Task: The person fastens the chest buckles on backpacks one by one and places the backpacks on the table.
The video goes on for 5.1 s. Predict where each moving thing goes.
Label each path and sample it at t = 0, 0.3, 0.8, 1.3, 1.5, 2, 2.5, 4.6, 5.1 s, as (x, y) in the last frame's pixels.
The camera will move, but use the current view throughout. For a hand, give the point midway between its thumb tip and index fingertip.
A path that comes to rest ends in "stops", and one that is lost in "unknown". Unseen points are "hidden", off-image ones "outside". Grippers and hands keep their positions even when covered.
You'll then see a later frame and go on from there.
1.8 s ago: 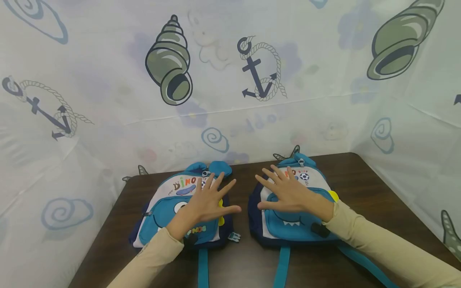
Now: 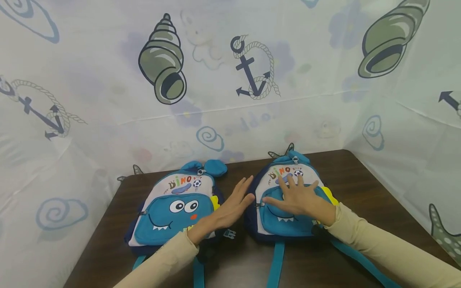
blue dinosaur backpack: (292, 201) (292, 201) (292, 201) (292, 201) (292, 201) (297, 198) (301, 195) (298, 181) (306, 179)
left hand: (247, 185) (247, 185) (242, 188) (241, 199) (242, 199) (248, 194) (258, 184) (307, 156) (317, 151)
right hand: (266, 188) (266, 191) (261, 201) stops

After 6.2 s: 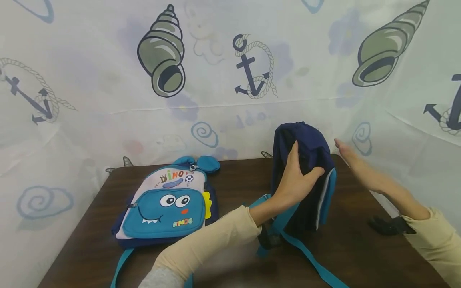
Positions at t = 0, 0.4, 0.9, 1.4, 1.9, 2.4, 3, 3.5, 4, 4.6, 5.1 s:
blue dinosaur backpack: (303, 178) (302, 178) (302, 178) (301, 178) (307, 178) (309, 179) (312, 179) (318, 179) (322, 181) (323, 180) (317, 181)
left hand: (302, 151) (302, 152) (301, 152) (300, 155) (289, 158) (263, 171) (275, 177) (299, 202) (304, 196) (317, 202) (306, 204)
right hand: (331, 141) (308, 126) (282, 139) (274, 143) (282, 147) unknown

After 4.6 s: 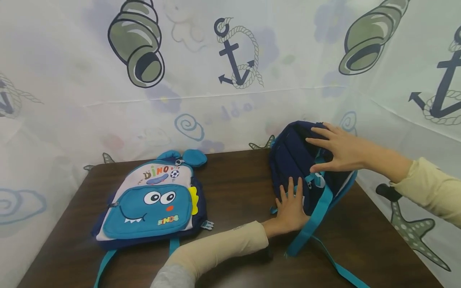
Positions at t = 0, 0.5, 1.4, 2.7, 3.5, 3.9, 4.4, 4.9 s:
blue dinosaur backpack: (310, 173) (304, 174) (280, 181) (268, 189) (270, 189) stops
left hand: (304, 194) (293, 197) (270, 205) (257, 212) (242, 197) (231, 198) (242, 196) (245, 197)
right hand: (303, 155) (303, 162) (291, 178) (287, 197) (269, 192) (264, 200) (268, 200) (276, 192)

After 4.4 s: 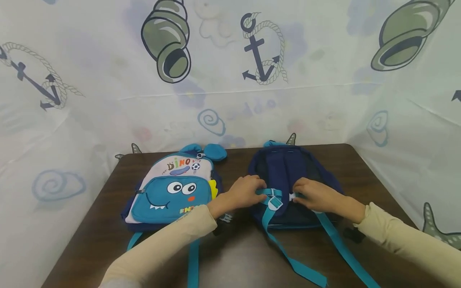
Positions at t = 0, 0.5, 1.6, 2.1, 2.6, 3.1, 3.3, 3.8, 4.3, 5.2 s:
left hand: (261, 192) (264, 193) (275, 186) (275, 169) (268, 166) (269, 165) (275, 166) (285, 169) (286, 169) (291, 170)
right hand: (288, 198) (296, 191) (303, 180) (308, 173) (310, 169) (307, 168) (302, 168) (294, 169) (295, 169) (294, 173)

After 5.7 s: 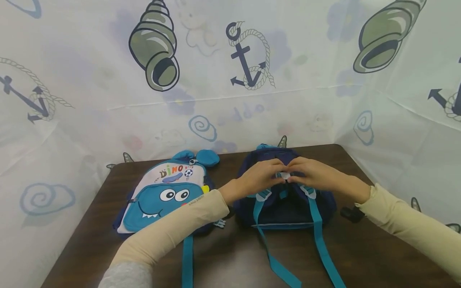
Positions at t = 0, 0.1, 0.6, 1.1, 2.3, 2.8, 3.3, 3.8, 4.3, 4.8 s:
left hand: (280, 177) (280, 178) (276, 187) (273, 197) (216, 180) (183, 189) (148, 200) (119, 208) (113, 220) (116, 209)
right hand: (281, 177) (281, 179) (279, 188) (275, 197) (241, 172) (213, 178) (181, 195) (149, 208) (140, 206) (140, 202)

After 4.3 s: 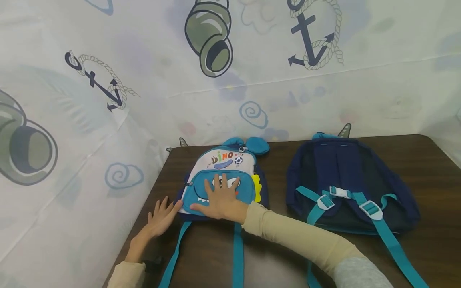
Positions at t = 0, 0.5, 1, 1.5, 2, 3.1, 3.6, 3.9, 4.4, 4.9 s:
blue dinosaur backpack: (222, 184) (222, 184) (223, 181) (226, 180) (229, 175) (238, 171) (238, 174) (243, 173) stops
left hand: (172, 201) (174, 191) (177, 177) (184, 168) (198, 158) (227, 139) (218, 136) (227, 139) (231, 142) (234, 145)
right hand: (194, 191) (194, 187) (195, 183) (199, 176) (209, 168) (235, 155) (252, 136) (252, 124) (233, 115) (211, 131)

